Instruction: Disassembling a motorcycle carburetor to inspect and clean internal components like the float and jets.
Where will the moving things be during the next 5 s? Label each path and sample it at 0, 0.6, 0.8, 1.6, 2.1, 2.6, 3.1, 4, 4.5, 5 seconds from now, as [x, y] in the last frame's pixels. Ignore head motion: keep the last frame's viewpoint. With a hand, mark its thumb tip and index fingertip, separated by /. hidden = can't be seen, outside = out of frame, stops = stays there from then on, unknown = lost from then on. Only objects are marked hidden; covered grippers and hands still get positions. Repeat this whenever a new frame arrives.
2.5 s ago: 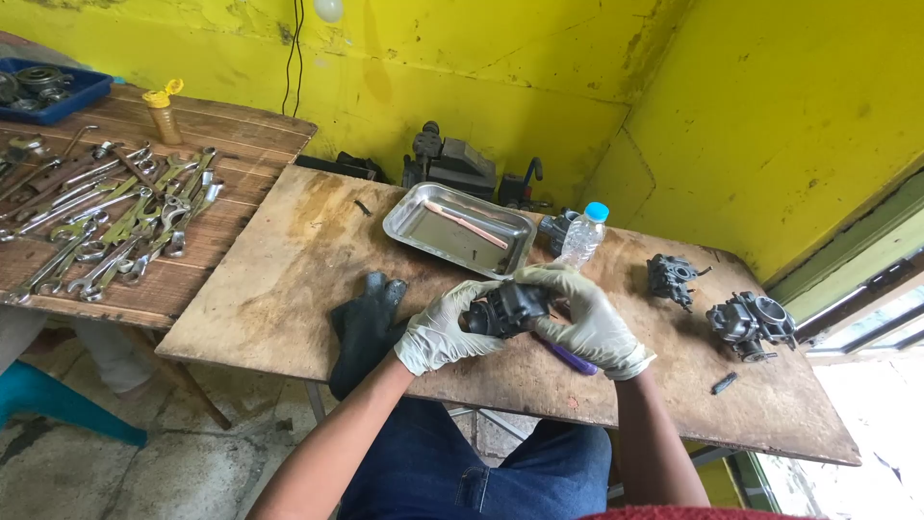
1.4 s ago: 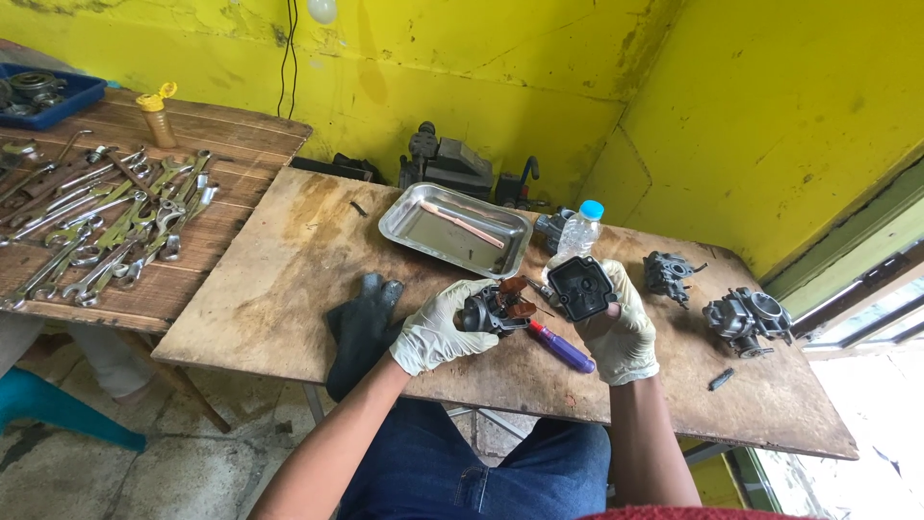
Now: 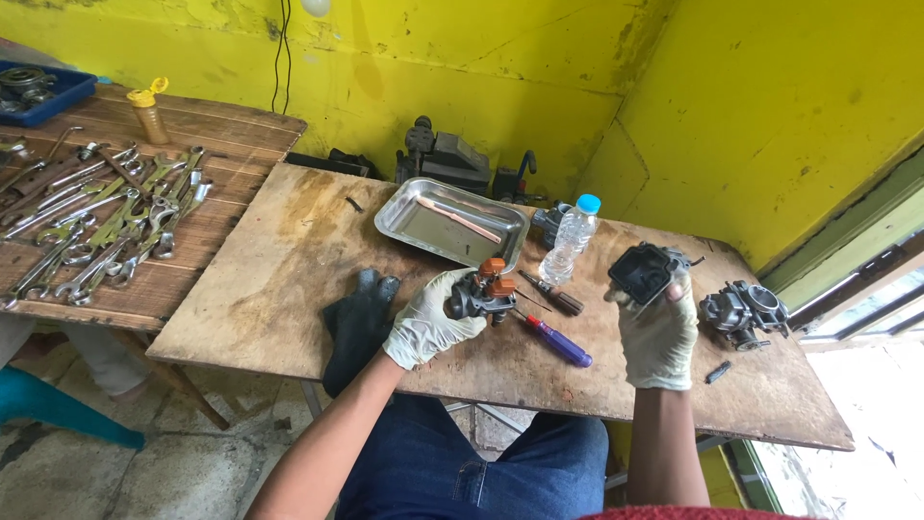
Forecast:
gray metal float bowl cover: [642, 273] [591, 327] [580, 326] [554, 301] [543, 299] [551, 296] [563, 300] [558, 304] [554, 282] [526, 259]
left hand: [491, 326]/[493, 280] [477, 317]/[483, 275] [484, 324]/[491, 275] [476, 333]/[489, 274] [474, 324]/[487, 271] [468, 327]/[483, 266] [471, 324]/[484, 264] [471, 325]/[487, 268] [460, 309]/[467, 256] [463, 289]/[462, 243]
right hand: [669, 282]/[663, 265] [605, 334]/[614, 314] [593, 337]/[602, 317] [562, 313]/[572, 284] [552, 310]/[555, 282] [560, 310]/[561, 272] [592, 310]/[575, 278] [582, 307]/[568, 272] [562, 285]/[577, 263] [521, 270]/[540, 232]

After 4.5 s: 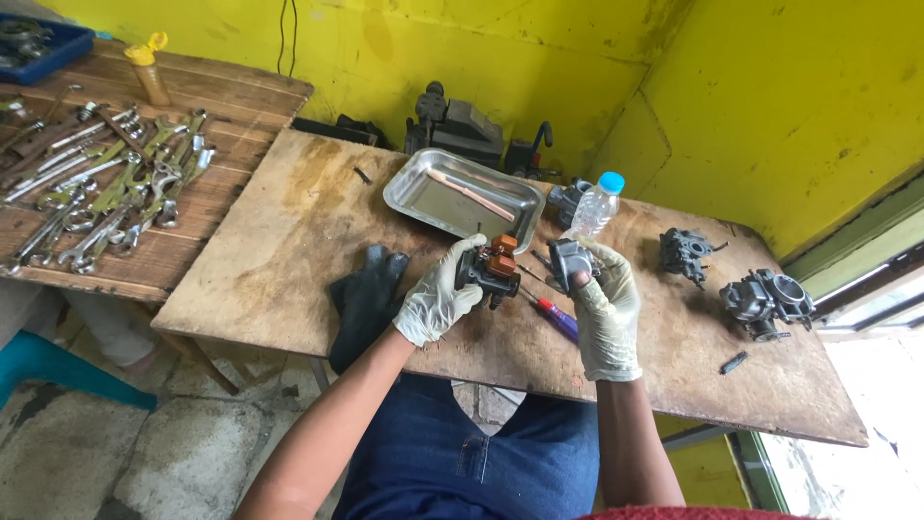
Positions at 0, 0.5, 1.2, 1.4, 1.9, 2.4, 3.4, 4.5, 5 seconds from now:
gray metal float bowl cover: [569, 264] [540, 239] [494, 253] [497, 252] [498, 252] [511, 259] [518, 266] [528, 265] [534, 269]
left hand: [468, 288]/[477, 232] [472, 267]/[472, 219] [496, 281]/[486, 244] [488, 280]/[484, 237] [483, 274]/[484, 238] [492, 287]/[492, 238] [500, 292]/[501, 244] [493, 304]/[490, 246] [494, 305]/[500, 250]
right hand: [578, 268]/[594, 245] [535, 251]/[557, 210] [492, 258]/[500, 215] [493, 261]/[501, 215] [494, 272]/[502, 216] [513, 282]/[506, 228] [513, 294]/[505, 245] [541, 266]/[527, 234] [529, 297]/[515, 242]

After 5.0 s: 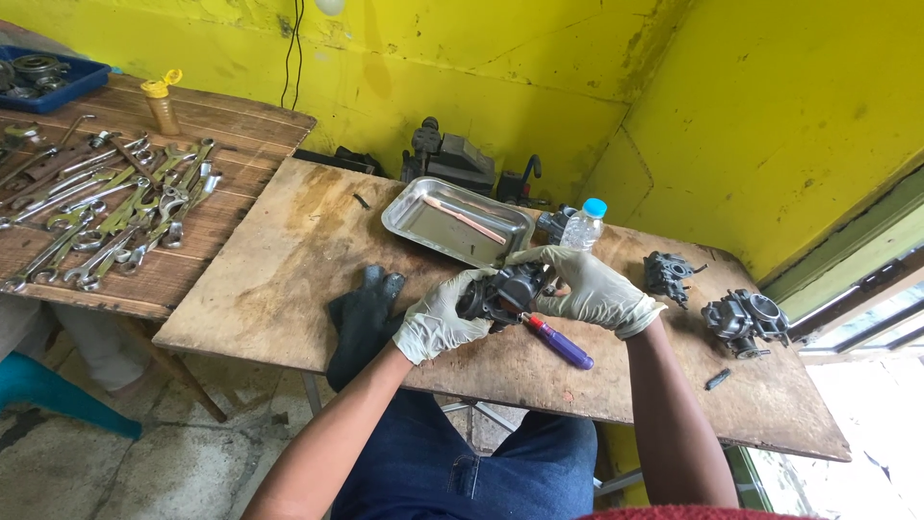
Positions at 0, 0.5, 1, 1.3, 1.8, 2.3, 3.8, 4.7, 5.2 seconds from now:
gray metal float bowl cover: [521, 286] [539, 267] [561, 269] [561, 271] [562, 272] [556, 270] [523, 287] stops
left hand: [485, 323]/[490, 271] [487, 316]/[489, 268] [494, 286]/[496, 267] [495, 268]/[502, 271] [497, 264]/[506, 270] [499, 281]/[501, 270] [487, 322]/[485, 276] stops
right hand: [518, 312]/[503, 261] [529, 293]/[541, 261] [586, 249]/[570, 262] [586, 249]/[569, 261] [585, 253]/[567, 262] [580, 255]/[569, 254] [518, 304]/[514, 263] [519, 316]/[527, 270] [511, 314]/[528, 264]

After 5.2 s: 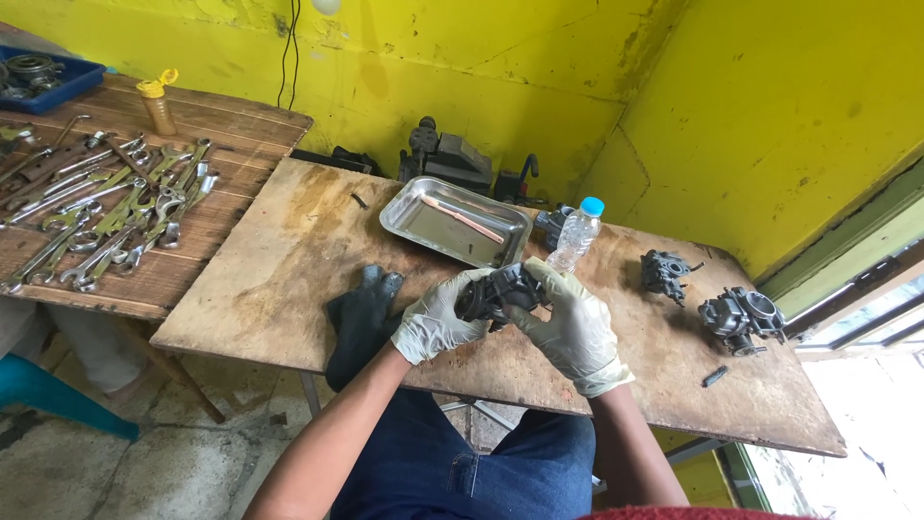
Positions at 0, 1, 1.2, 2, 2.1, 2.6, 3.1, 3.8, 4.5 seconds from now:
gray metal float bowl cover: [517, 287] [521, 288] [521, 285] [562, 281] [560, 286] [551, 290] [553, 287] [532, 292] [517, 289]
right hand: [511, 312]/[528, 262] [516, 319]/[524, 266] [508, 315]/[519, 256] [579, 290]/[569, 246] [590, 291]/[566, 257] [578, 292]/[564, 265] [564, 287]/[568, 253] [520, 314]/[509, 270] [523, 301]/[496, 280]

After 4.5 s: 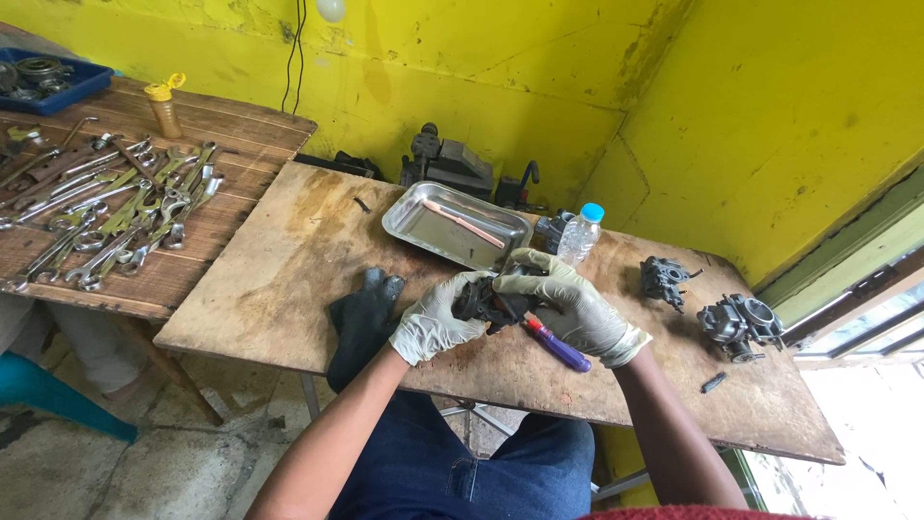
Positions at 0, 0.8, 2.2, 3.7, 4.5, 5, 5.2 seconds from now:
gray metal float bowl cover: [515, 293] [513, 295] [481, 285] [481, 295] [483, 291] [481, 296] [480, 299]
left hand: [480, 320]/[486, 270] [481, 325]/[489, 274] [479, 296]/[472, 258] [479, 282]/[480, 257] [488, 300]/[483, 262] [466, 284]/[467, 268] [471, 281]/[469, 272]
right hand: [521, 306]/[495, 284] [503, 325]/[502, 272] [467, 316]/[472, 250] [468, 329]/[480, 263] [472, 312]/[484, 259] [469, 322]/[474, 265] [470, 321]/[479, 270]

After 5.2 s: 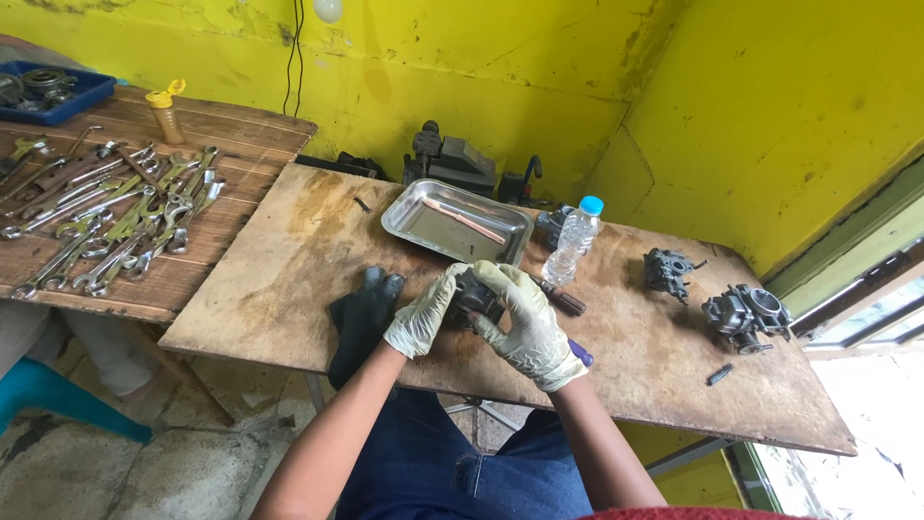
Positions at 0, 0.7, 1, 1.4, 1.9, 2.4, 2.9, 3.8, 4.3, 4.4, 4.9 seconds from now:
gray metal float bowl cover: [479, 293] [492, 283] [503, 274] [527, 270] [553, 268] [566, 277] [526, 314] [518, 338] stops
left hand: [471, 276]/[469, 267] [477, 278]/[486, 275] [479, 280]/[484, 289] [462, 269]/[471, 276] [462, 274]/[468, 291] [464, 275]/[462, 279] [456, 266]/[451, 268] [447, 273]/[452, 280] [470, 272]/[486, 281] [477, 275]/[491, 280] [454, 251]/[465, 263]
right hand: [469, 316]/[477, 264] [489, 294]/[502, 249] [508, 284]/[517, 247] [538, 279]/[539, 251] [583, 266]/[561, 253] [588, 281]/[576, 264] [518, 327]/[543, 292] [548, 355]/[565, 326] [509, 367]/[529, 306] stops

